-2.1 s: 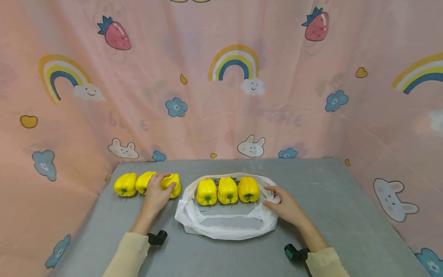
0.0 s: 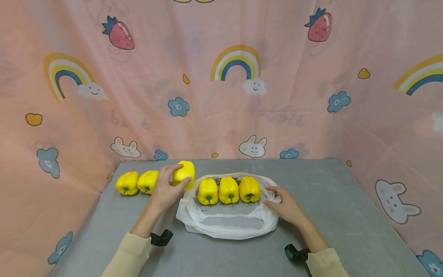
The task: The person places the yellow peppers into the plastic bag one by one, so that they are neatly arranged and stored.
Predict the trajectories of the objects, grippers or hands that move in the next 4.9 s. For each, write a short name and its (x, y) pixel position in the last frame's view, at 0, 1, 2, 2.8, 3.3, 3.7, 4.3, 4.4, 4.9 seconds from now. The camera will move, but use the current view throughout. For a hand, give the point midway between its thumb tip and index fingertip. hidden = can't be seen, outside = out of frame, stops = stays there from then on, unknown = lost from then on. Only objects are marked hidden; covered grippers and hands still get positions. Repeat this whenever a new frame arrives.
yellow bell pepper: (184, 175) (209, 184) (230, 197) (243, 210) (248, 214) (252, 215) stops
left hand: (194, 172) (219, 180) (241, 194) (253, 205) (258, 208) (261, 209) (260, 207) (258, 207) (246, 204)

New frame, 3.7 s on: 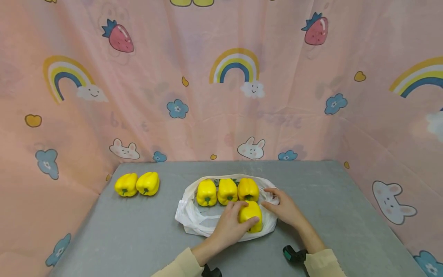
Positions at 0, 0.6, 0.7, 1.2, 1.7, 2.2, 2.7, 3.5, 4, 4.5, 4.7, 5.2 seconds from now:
left hand: (259, 210) (258, 209) (257, 208) (244, 205) (226, 197) (205, 190) (179, 181) (153, 175) (152, 176) (156, 178) (159, 178) (163, 179)

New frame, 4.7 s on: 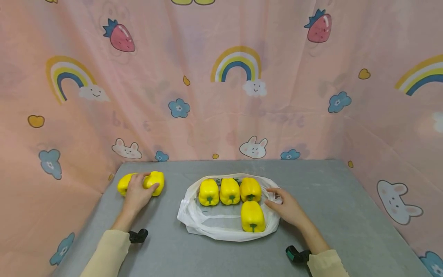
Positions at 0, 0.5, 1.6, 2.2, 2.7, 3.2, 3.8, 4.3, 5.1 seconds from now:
yellow bell pepper: (154, 183) (157, 184) (163, 184) (169, 183) (177, 182) (188, 183) (202, 189) (210, 194) (220, 207)
left hand: (161, 178) (165, 179) (172, 179) (179, 178) (187, 178) (197, 180) (212, 185) (221, 191) (230, 202)

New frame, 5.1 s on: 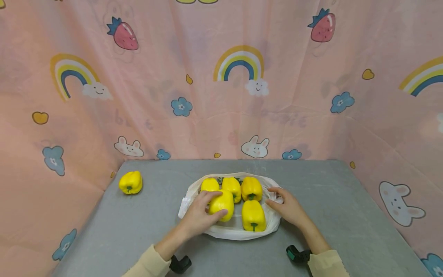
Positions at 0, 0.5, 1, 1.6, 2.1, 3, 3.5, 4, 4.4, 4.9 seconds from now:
yellow bell pepper: (221, 205) (226, 210) (230, 215) stops
left hand: (231, 201) (236, 204) (239, 207) (240, 208) (239, 207) (207, 193) (190, 186) (177, 179) (164, 175) (149, 169)

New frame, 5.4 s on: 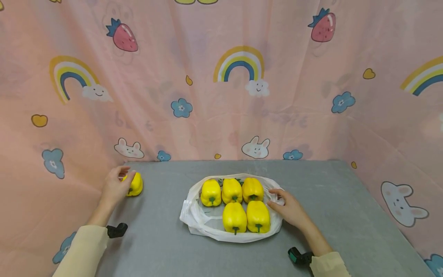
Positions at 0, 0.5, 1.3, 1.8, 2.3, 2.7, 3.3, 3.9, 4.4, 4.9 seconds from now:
yellow bell pepper: (133, 184) (132, 184) (133, 185) (134, 185) (147, 184) (159, 184) (170, 183) (182, 184) (193, 191) (203, 199)
left hand: (140, 170) (136, 175) (141, 179) (142, 180) (156, 179) (167, 179) (177, 178) (190, 181) (201, 188) (211, 195)

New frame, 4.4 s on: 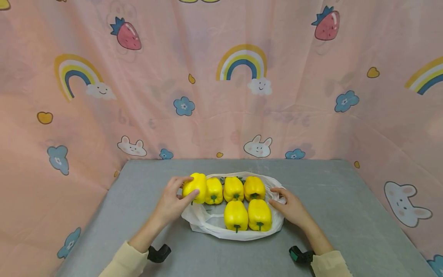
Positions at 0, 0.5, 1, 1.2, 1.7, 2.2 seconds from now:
yellow bell pepper: (195, 189) (205, 197) (208, 207) (209, 211) (211, 212) hidden
left hand: (203, 185) (213, 193) (217, 202) (218, 204) (220, 206) unknown

